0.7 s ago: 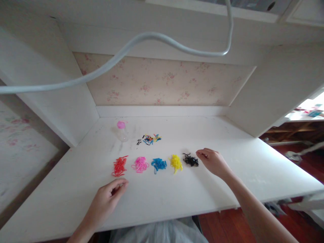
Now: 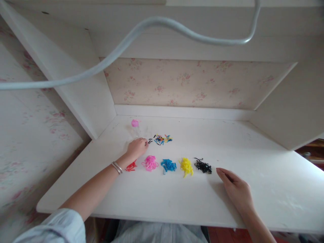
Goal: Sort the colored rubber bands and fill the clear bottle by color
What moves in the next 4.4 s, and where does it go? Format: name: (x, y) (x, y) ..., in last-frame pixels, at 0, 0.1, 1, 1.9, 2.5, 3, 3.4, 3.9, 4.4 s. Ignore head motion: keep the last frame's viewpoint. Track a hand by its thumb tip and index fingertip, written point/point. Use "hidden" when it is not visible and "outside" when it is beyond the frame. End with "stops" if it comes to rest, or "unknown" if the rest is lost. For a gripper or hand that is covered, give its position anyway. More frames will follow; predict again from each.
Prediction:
black rubber band: (149, 142) (150, 142) (186, 154) hidden hidden hidden hidden hidden hidden
blue rubber band: hidden hidden hidden hidden hidden hidden hidden (163, 142) (166, 161)
left hand: (147, 144)/(147, 144) (148, 143)/(148, 144) (185, 152)/(184, 154) (177, 151)/(178, 154) (135, 175)/(136, 179) (135, 177)/(137, 181) stops
right hand: (218, 171)/(217, 170) (219, 171)/(217, 170) (220, 171)/(217, 170) (219, 171)/(216, 170) (175, 149)/(173, 151) (163, 144)/(164, 146) (165, 144)/(165, 146) (165, 144)/(165, 146) (168, 161)/(168, 166)

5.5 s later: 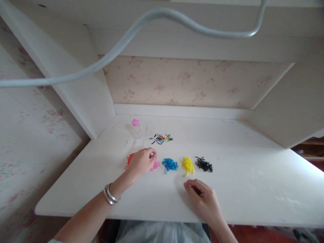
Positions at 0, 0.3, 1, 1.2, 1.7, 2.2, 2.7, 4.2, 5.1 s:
black rubber band: (153, 142) (153, 143) (168, 156) (173, 158) (172, 162) (172, 162) (171, 160) hidden hidden
left hand: (155, 154)/(156, 155) (152, 144)/(153, 143) (167, 157)/(167, 159) (172, 157)/(171, 159) (160, 158)/(161, 163) (142, 178)/(145, 181) stops
right hand: (187, 184)/(185, 189) (189, 183)/(187, 189) (187, 184)/(185, 189) (187, 183)/(185, 188) (186, 184)/(184, 189) (177, 160)/(171, 159) (173, 157)/(172, 161) (179, 144)/(178, 145) (172, 140)/(170, 139)

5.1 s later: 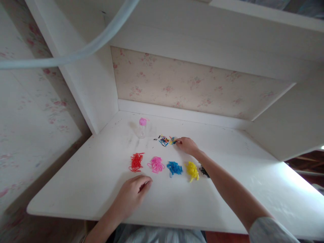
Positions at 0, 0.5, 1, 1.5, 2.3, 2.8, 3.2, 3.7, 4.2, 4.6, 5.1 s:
black rubber band: (175, 142) (178, 143) (179, 143) (205, 157) hidden hidden hidden hidden hidden hidden hidden
blue rubber band: hidden hidden hidden hidden hidden hidden hidden hidden (174, 143) (176, 150) hidden
left hand: (150, 182)/(152, 187) (151, 183)/(153, 186) (150, 182)/(153, 186) (151, 183)/(153, 186) (168, 156)/(166, 158) (170, 142)/(168, 143) (167, 144)/(167, 143) (168, 144)/(168, 145) (172, 143)/(172, 145) (176, 150)/(172, 153) (177, 152)/(176, 154)
right hand: (177, 143)/(175, 142) (181, 143)/(180, 145) (183, 144)/(180, 144) (208, 157)/(207, 160) (226, 164)/(222, 164) stops

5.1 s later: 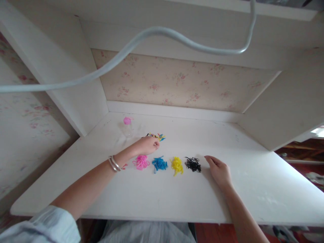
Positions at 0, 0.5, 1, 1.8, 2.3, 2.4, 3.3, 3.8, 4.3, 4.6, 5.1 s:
blue rubber band: hidden (162, 139) (162, 138) (163, 160) hidden hidden hidden hidden hidden hidden hidden
blue rubber band: hidden hidden hidden (159, 140) (160, 140) (160, 139) (163, 155) hidden hidden hidden hidden
yellow rubber band: hidden hidden hidden hidden hidden hidden hidden (157, 138) (157, 139) (159, 139) (174, 158)
left hand: (158, 148)/(158, 150) (119, 173)/(120, 176) (118, 175)/(118, 180) (120, 176)/(120, 182) stops
right hand: (208, 157)/(205, 157) (172, 143)/(170, 142) (165, 139)/(164, 140) (167, 160)/(169, 166) (164, 142)/(163, 141) (164, 141)/(163, 140) (167, 153)/(168, 156) (166, 148)/(165, 152) (159, 140)/(160, 142) (161, 141)/(160, 142) (176, 155)/(175, 159)

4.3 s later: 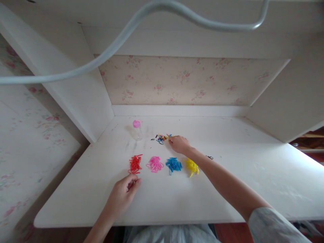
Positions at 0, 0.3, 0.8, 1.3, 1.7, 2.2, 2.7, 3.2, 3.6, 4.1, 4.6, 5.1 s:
yellow rubber band: (169, 140) (170, 140) (189, 158) hidden hidden hidden hidden hidden hidden hidden hidden hidden
yellow rubber band: hidden hidden hidden hidden hidden hidden hidden hidden hidden hidden (175, 134) (193, 154)
left hand: (140, 181)/(139, 186) (140, 181)/(139, 187) (141, 180)/(140, 186) (167, 150)/(166, 151) (172, 140)/(169, 139) (170, 137)/(168, 138) (171, 139)/(169, 140) (170, 137)/(168, 138) (167, 135)/(167, 136) (173, 133)/(168, 135) (176, 133)/(173, 135) (194, 153)/(188, 155)
right hand: (171, 141)/(171, 142) (172, 142)/(171, 143) (191, 155)/(189, 158) (205, 160)/(200, 161) (218, 180)/(212, 179) (216, 179)/(210, 178) (213, 179)/(208, 177) stops

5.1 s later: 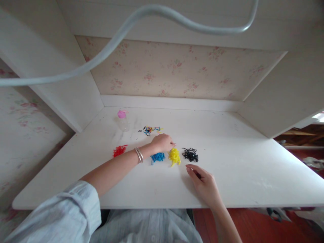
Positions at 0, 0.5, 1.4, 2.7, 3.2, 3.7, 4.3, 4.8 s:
pink rubber band: hidden (156, 133) (156, 132) (128, 147) hidden hidden hidden hidden
red rubber band: hidden hidden hidden hidden hidden hidden (148, 126) (132, 135)
left hand: (176, 145)/(171, 147) (137, 152)/(135, 163) (111, 169)/(105, 180) (112, 169)/(107, 180) (138, 138)/(140, 140) (146, 127)/(147, 127) (146, 125)/(147, 126) (128, 134)/(131, 135)
right hand: (189, 169)/(186, 168) (188, 160)/(185, 159) (160, 131)/(162, 133) (141, 148)/(139, 151) (167, 173)/(166, 172) (168, 172)/(165, 171) (167, 171)/(164, 171) (162, 169)/(161, 171)

